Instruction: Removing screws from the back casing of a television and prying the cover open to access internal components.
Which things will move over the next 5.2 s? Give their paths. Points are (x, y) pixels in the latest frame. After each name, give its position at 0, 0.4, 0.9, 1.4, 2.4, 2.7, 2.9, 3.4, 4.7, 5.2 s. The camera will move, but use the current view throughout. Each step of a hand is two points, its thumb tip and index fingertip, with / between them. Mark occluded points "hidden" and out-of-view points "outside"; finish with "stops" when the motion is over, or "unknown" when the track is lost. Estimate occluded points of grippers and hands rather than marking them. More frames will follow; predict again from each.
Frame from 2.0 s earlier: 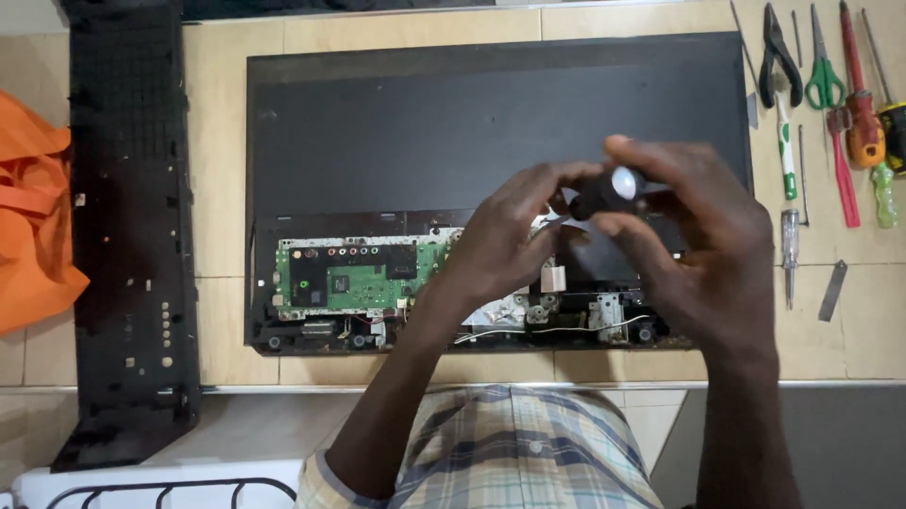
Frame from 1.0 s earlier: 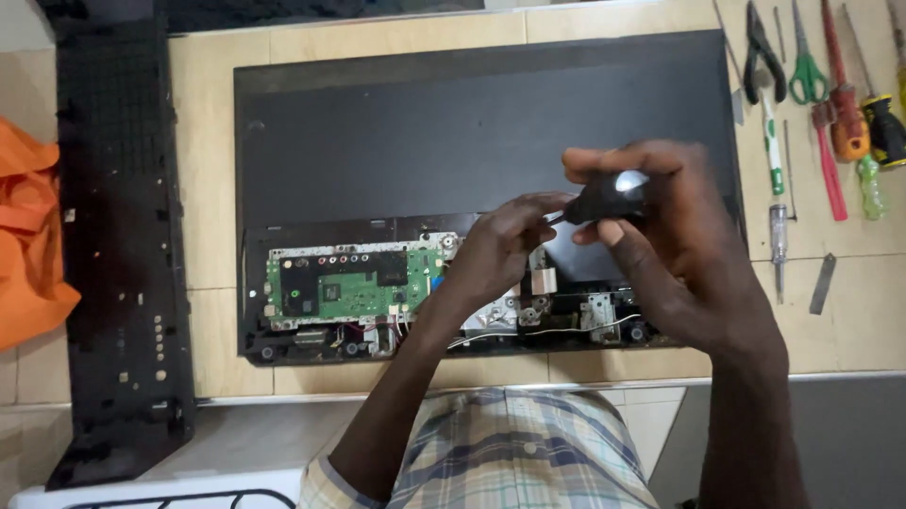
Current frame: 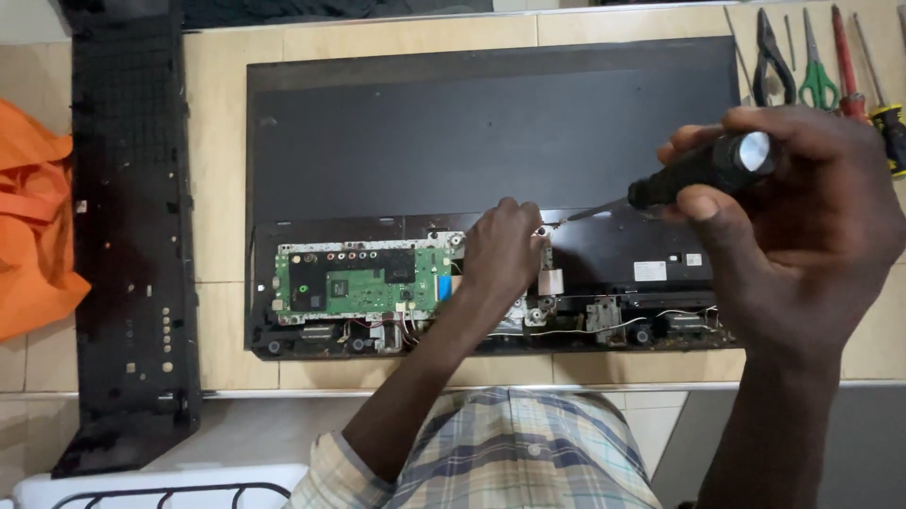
black-handled screwdriver with silver cap: (672, 182) (725, 222) (727, 259) (723, 262) (715, 265) (676, 283) (657, 292) (649, 294) (632, 299) (629, 300)
left hand: (545, 243)/(535, 233) (532, 239)/(539, 220) (546, 241)/(543, 217) (548, 242)/(533, 224) (543, 230)/(538, 226) (500, 185)/(495, 178) (515, 210)/(517, 209) (538, 324)/(553, 300) stops
right hand: (692, 188)/(747, 124) (754, 228)/(813, 174) (766, 268)/(821, 219) (755, 267)/(813, 225) (756, 278)/(808, 229) (702, 297)/(744, 248) (671, 314)/(710, 262) (669, 307)/(703, 259) (645, 326)/(677, 272) (642, 326)/(674, 273)

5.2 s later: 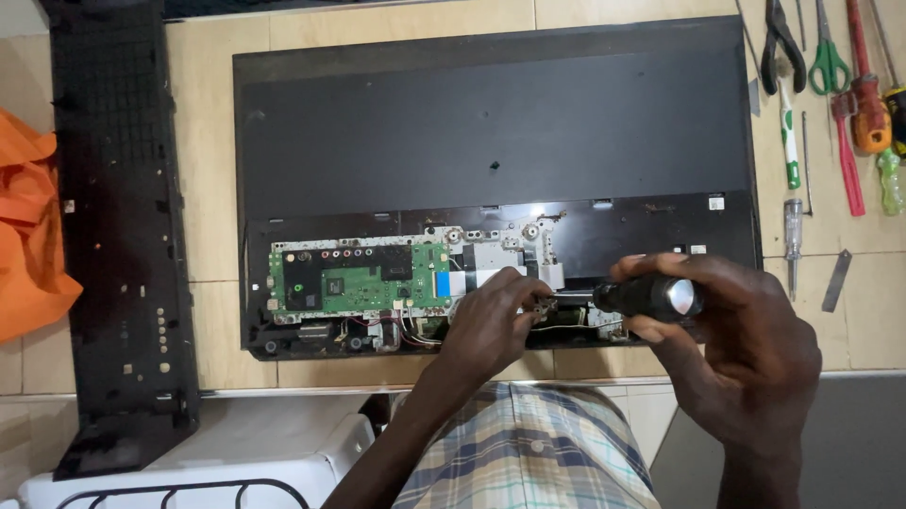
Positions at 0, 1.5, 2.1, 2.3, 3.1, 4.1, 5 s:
black-handled screwdriver with silver cap: (626, 297) (610, 303) (584, 275) (586, 273) (576, 287) (610, 319) hidden
left hand: (530, 319)/(546, 298) (588, 310)/(606, 283) (606, 297)/(572, 258) (612, 306)/(572, 263) (568, 322)/(585, 279) (582, 309)/(612, 293) (563, 322)/(598, 282)
right hand: (638, 324)/(672, 268) (639, 327)/(594, 283) (603, 314)/(632, 248) (578, 285)/(638, 258) (565, 316)/(583, 293) (702, 283)/(671, 331) (630, 290)/(651, 346)

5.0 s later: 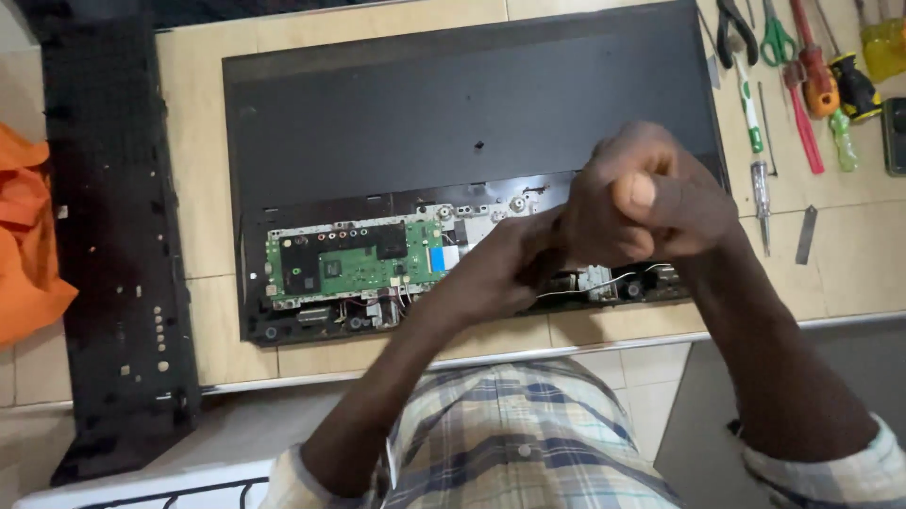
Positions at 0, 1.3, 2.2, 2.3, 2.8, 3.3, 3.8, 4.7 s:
left hand: (557, 274)/(586, 229) (560, 274)/(583, 255) (550, 277)/(578, 252) (537, 278)/(558, 259) (533, 267)/(561, 261) (527, 267)/(539, 268) (524, 279)/(549, 265) (537, 275)/(564, 267)
right hand: (610, 192)/(634, 255) (566, 274)/(574, 251) (579, 266)/(533, 233) (599, 274)/(535, 242) (566, 291)/(585, 226) (633, 271)/(521, 265) (628, 284)/(521, 267) (556, 286)/(582, 221)

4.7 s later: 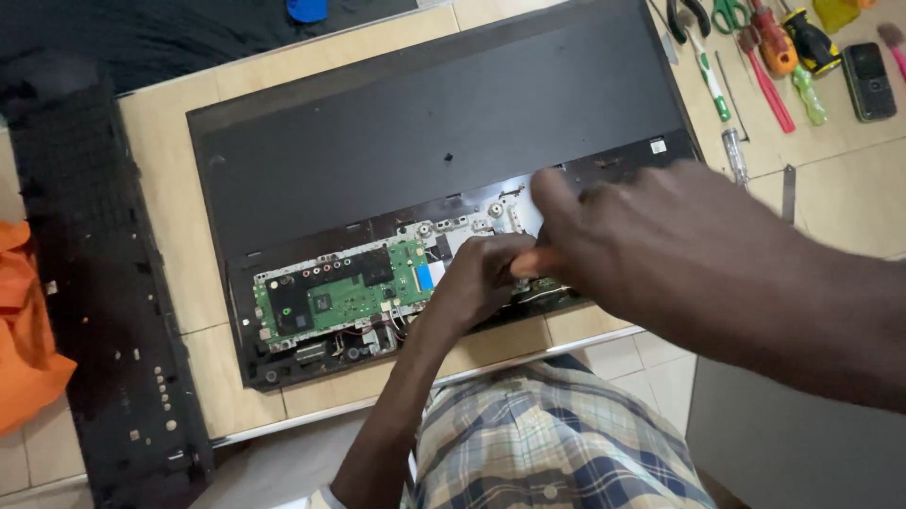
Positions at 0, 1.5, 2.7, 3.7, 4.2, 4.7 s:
black-handled screwdriver with silver cap: hidden hidden (557, 217) (608, 217) (574, 220) (669, 184)
left hand: (525, 276)/(549, 264) (522, 280)/(540, 252) (568, 258)/(580, 203) (556, 249)/(580, 214) (524, 271)/(538, 255) (515, 246)/(525, 245)
right hand: (538, 287)/(554, 217) (617, 268)/(518, 278) (543, 257)/(531, 205) (576, 260)/(569, 135) (580, 249)/(556, 183) (692, 207)/(672, 127)

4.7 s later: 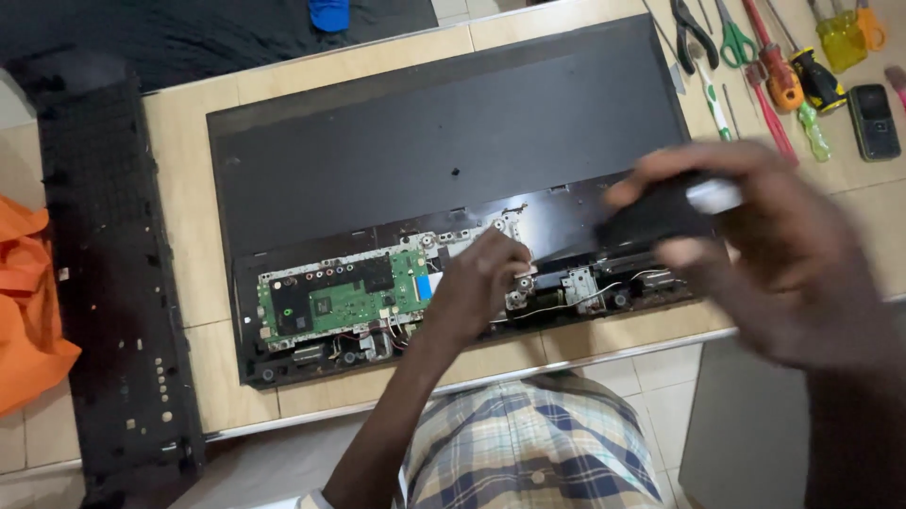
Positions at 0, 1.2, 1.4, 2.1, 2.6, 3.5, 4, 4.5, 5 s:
black-handled screwdriver with silver cap: (654, 218) (731, 329) (728, 367) (780, 380) (882, 302) hidden hidden (561, 220) (372, 199)
left hand: (512, 263)/(521, 262) (644, 314)/(656, 310) (660, 360)/(661, 357) (706, 380)/(704, 380) (808, 332)/(777, 340) (472, 290)/(474, 316) (202, 354)/(232, 369) (255, 378)/(217, 362) (261, 379)/(226, 360)
right hand: (674, 242)/(659, 165) (677, 327)/(673, 299) (670, 372)/(666, 349) (716, 377)/(707, 354) (828, 284)/(821, 277) unknown

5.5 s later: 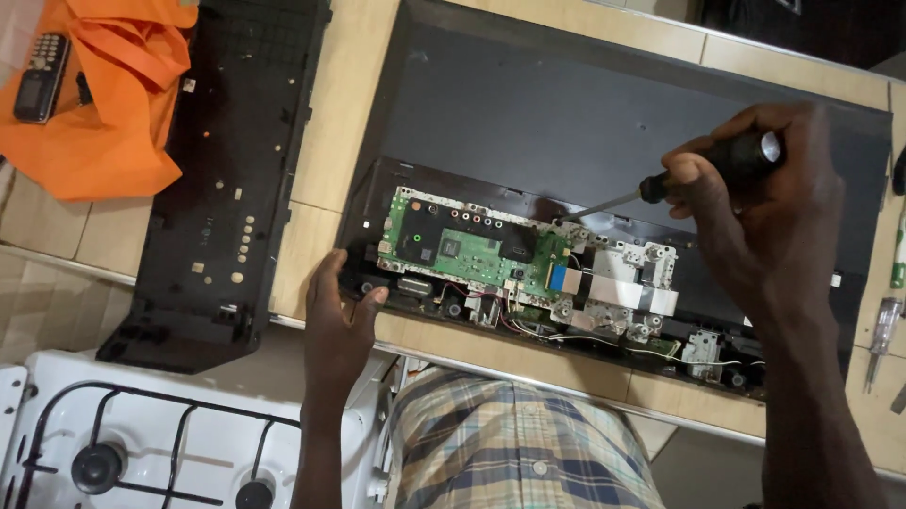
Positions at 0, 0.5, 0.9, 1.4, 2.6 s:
black-handled screwdriver with silver cap: (679, 180) (671, 211) (648, 180) (601, 204) hidden
left hand: (376, 291)/(343, 253) (375, 291)/(342, 253) (376, 293)/(344, 253) (375, 292)/(343, 254) (564, 223)/(593, 159)
right hand: (674, 162)/(726, 136) (667, 206)/(715, 178) (645, 185)/(683, 149) (648, 207)/(628, 214) (640, 219)/(616, 214)

